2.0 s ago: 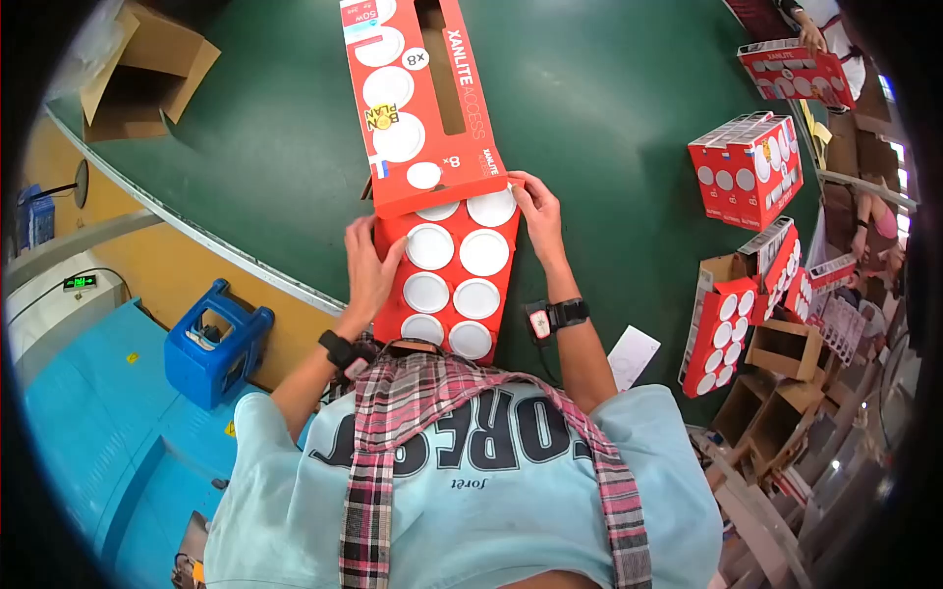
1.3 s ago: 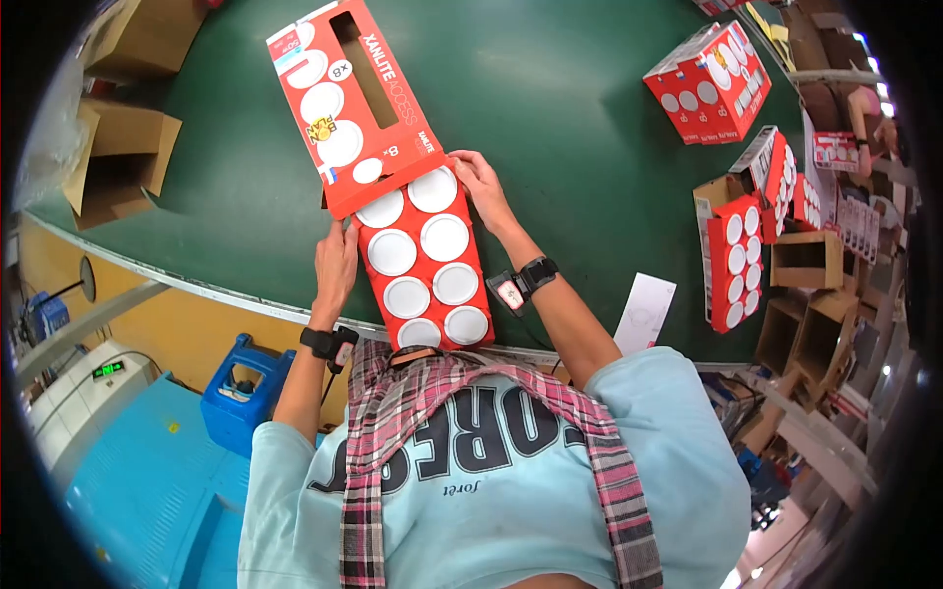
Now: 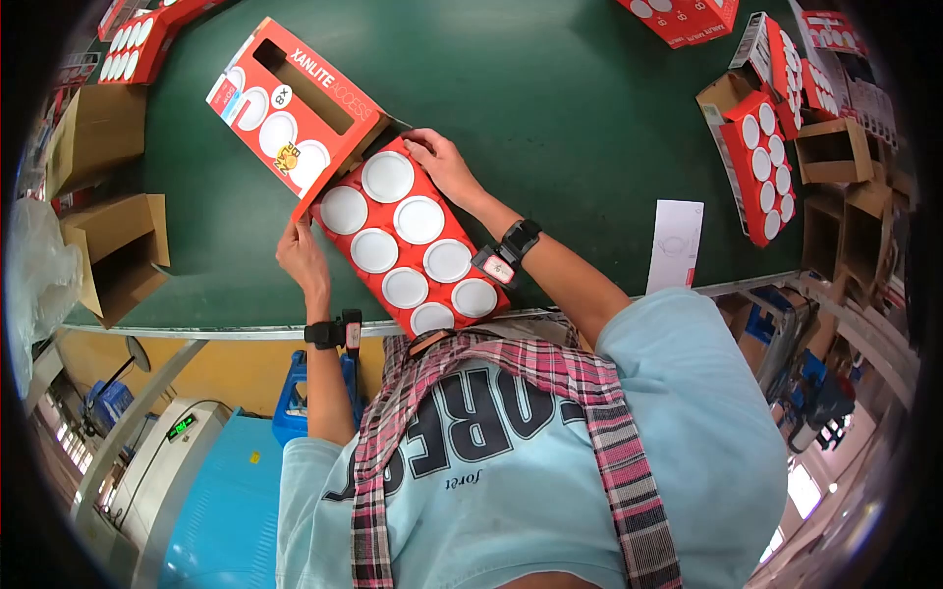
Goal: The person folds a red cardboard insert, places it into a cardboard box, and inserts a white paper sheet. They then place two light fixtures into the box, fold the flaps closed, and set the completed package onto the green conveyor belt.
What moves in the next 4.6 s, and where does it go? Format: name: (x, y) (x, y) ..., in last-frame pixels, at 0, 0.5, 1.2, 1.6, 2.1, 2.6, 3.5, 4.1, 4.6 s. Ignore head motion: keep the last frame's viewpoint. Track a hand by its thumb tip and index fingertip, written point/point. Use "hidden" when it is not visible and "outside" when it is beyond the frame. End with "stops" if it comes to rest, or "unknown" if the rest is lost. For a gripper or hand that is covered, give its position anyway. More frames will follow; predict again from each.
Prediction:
red Xanlite cardboard box with window: (292, 107) (292, 110) (289, 110) (287, 103) (280, 115) (281, 114) (277, 111) (279, 121) (284, 126)

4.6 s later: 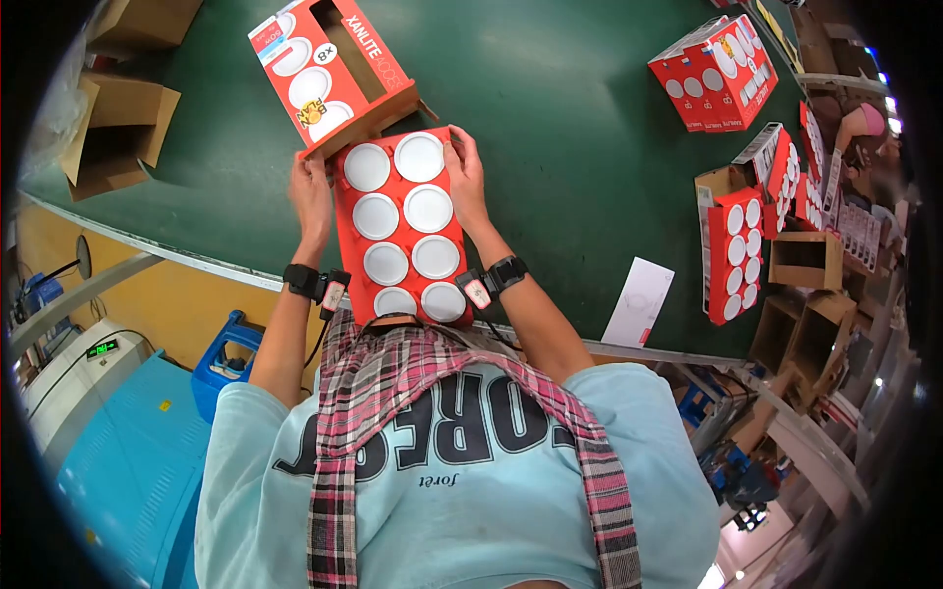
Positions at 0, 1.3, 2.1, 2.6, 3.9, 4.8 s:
red Xanlite cardboard box with window: (333, 71) (334, 80) (333, 78) (333, 76) (341, 73) (353, 74)
red cardboard insert holding eight white lights: (402, 225) (395, 226) (386, 232) stops
left hand: (313, 149)/(319, 154) (314, 167)/(319, 169) (311, 171)/(308, 172) (321, 176)/(310, 180) (362, 162)/(305, 162) (351, 184)/(299, 176)
right hand: (448, 145)/(451, 127) (441, 145)/(450, 140) (426, 139)/(437, 141) (423, 138)/(429, 137) (424, 139)/(430, 137) (429, 144)/(436, 144)

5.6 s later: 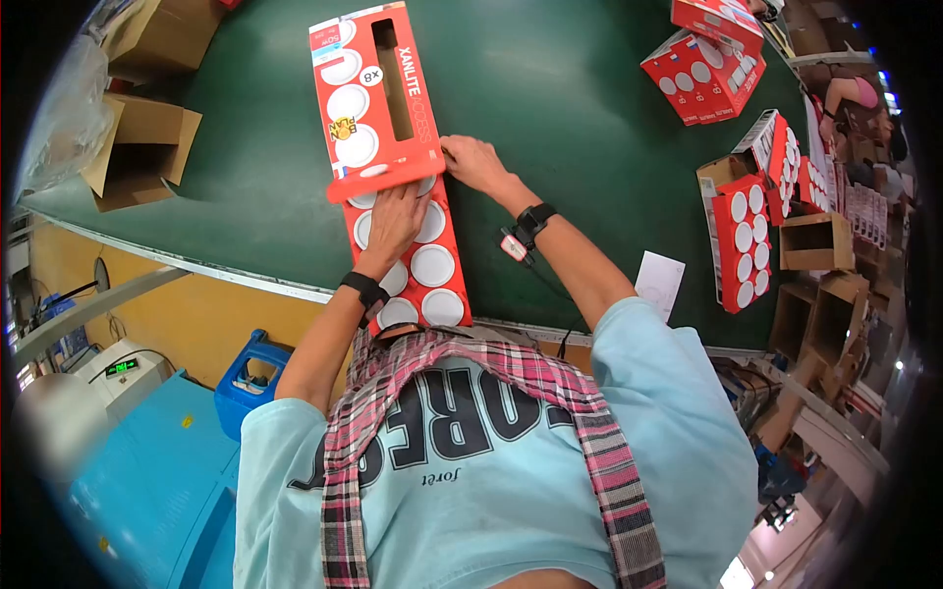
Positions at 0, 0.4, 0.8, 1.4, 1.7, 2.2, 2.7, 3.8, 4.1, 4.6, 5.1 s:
red Xanlite cardboard box with window: (374, 91) (371, 91) (368, 91) (371, 88) (372, 86) (370, 89) (376, 97) (386, 98) (396, 101) (404, 172) (399, 183)
left hand: (426, 200)/(421, 176) (331, 203)/(321, 189) (331, 193)/(332, 178) (341, 182)/(333, 160) (331, 181)/(329, 159) (339, 184)/(337, 161) (337, 199)/(343, 172) (344, 200)/(345, 181) (354, 197)/(353, 181) (344, 274)/(352, 251) (335, 282)/(340, 270)
right hand: (445, 150)/(441, 146) (444, 153)/(445, 149) (441, 153)/(444, 148) (441, 156)/(448, 150) (442, 154)/(441, 134) (444, 159)/(433, 135) (454, 167)/(444, 146) (452, 165)/(454, 148) (454, 181)/(460, 164) (472, 260)/(463, 241) (486, 252)/(492, 249)

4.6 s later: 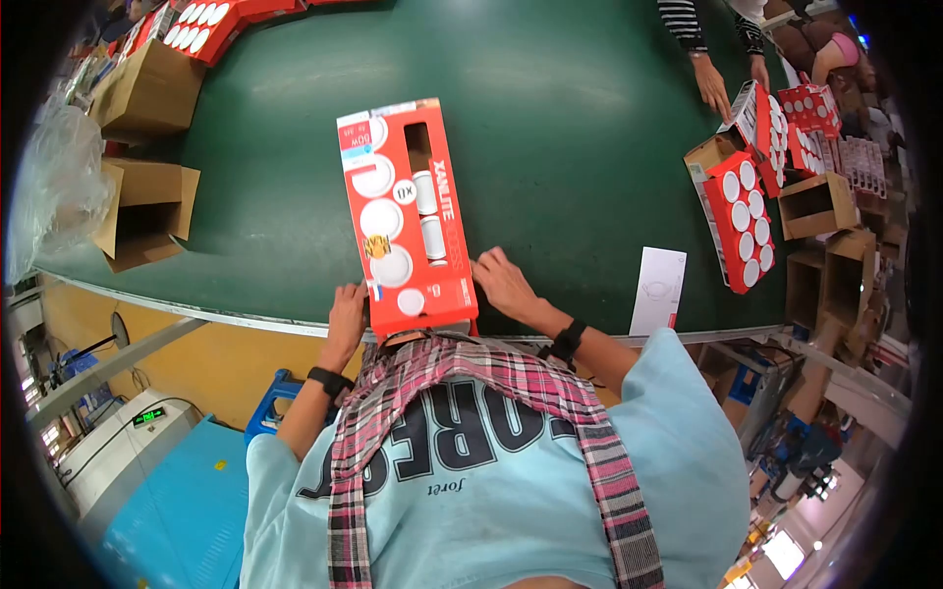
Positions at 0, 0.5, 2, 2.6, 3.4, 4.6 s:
red Xanlite cardboard box with window: (404, 203) (400, 218) (402, 243) (398, 238) (398, 238) (390, 246)
red cardboard insert holding eight white lights: (415, 258) (419, 286) (380, 155) (381, 168) (378, 169) (404, 257)
left hand: (360, 306)/(365, 283) (352, 315)/(355, 304) (296, 194)/(286, 153) (327, 228)/(312, 200) (324, 212)/(309, 186) (318, 275)/(308, 243)
right hand: (478, 279)/(468, 262) (489, 271)/(495, 267) (462, 155)/(453, 131) (463, 166)/(465, 149) (459, 229)/(463, 160) (471, 272)/(476, 221)

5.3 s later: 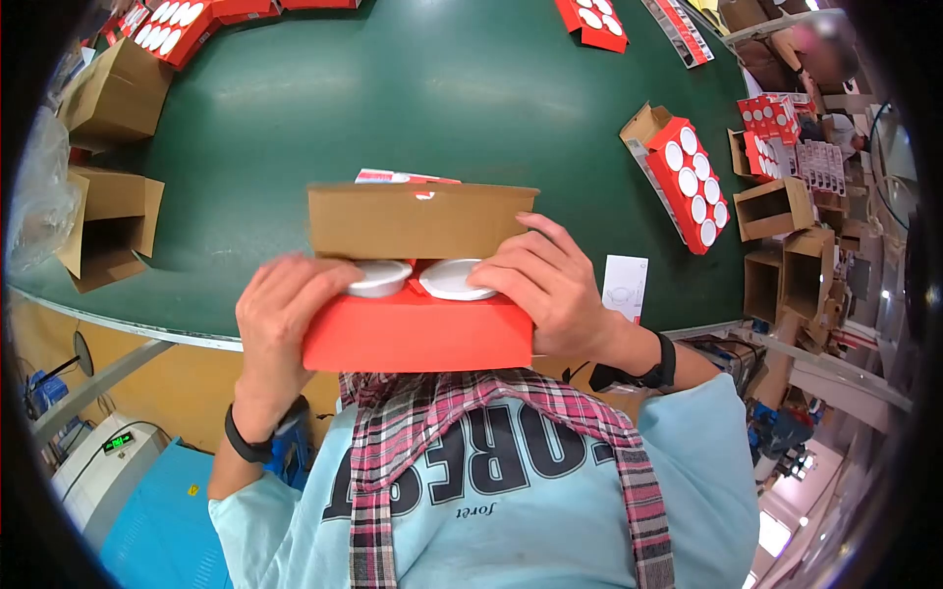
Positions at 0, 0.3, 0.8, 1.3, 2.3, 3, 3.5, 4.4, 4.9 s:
red Xanlite cardboard box with window: (418, 243) (432, 207) (449, 177) (460, 193) (460, 192) (460, 176) (484, 159) (478, 166) (469, 192)
red cardboard insert holding eight white lights: (418, 317) (455, 266) (458, 167) (446, 209) (471, 243) (464, 203) (469, 202) (467, 227) (472, 263)
left hand: (353, 309)/(348, 275) (377, 279)/(379, 245) (368, 174)/(383, 136) (363, 223)/(381, 181) (403, 266)/(390, 224) (382, 161)/(434, 94) (520, 151)/(519, 143) (504, 165)/(519, 153) (480, 197)/(509, 177)
right hand: (489, 309)/(483, 275) (518, 245)/(512, 208) (520, 181)/(526, 130) (549, 202)/(577, 153) (542, 204)/(566, 156) (535, 177)/(563, 129) (527, 168)/(558, 129) (519, 178)/(554, 138) (514, 217)/(541, 182)

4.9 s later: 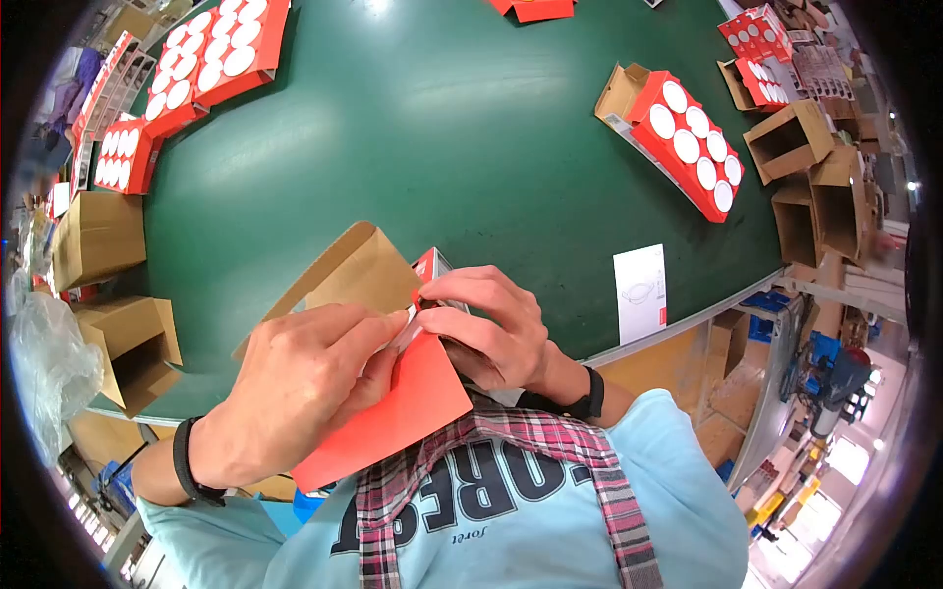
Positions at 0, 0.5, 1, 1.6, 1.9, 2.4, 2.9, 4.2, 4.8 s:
red Xanlite cardboard box with window: (376, 324) (394, 318) (393, 329) (371, 327) (388, 329) (371, 317) (341, 355) (355, 384) (352, 375)
red cardboard insert holding eight white lights: (390, 405) (386, 398) (396, 405) (378, 405) (379, 411) (372, 388) (356, 383) (339, 386) (353, 377)
left hand: (367, 354)/(391, 323) (386, 352)/(415, 319) (405, 358)/(430, 333) (384, 353)/(427, 326) (388, 357)/(430, 322) (390, 341)/(431, 308) (231, 434)/(187, 350) (361, 414)/(345, 400) (361, 403)/(337, 383)
right hand: (429, 338)/(430, 314) (439, 347)/(468, 325) (455, 353)/(468, 290) (432, 362)/(434, 308) (460, 279)/(430, 263) (411, 261)/(418, 292) (477, 267)/(440, 231) (409, 364)/(414, 359) (389, 341)/(405, 330)

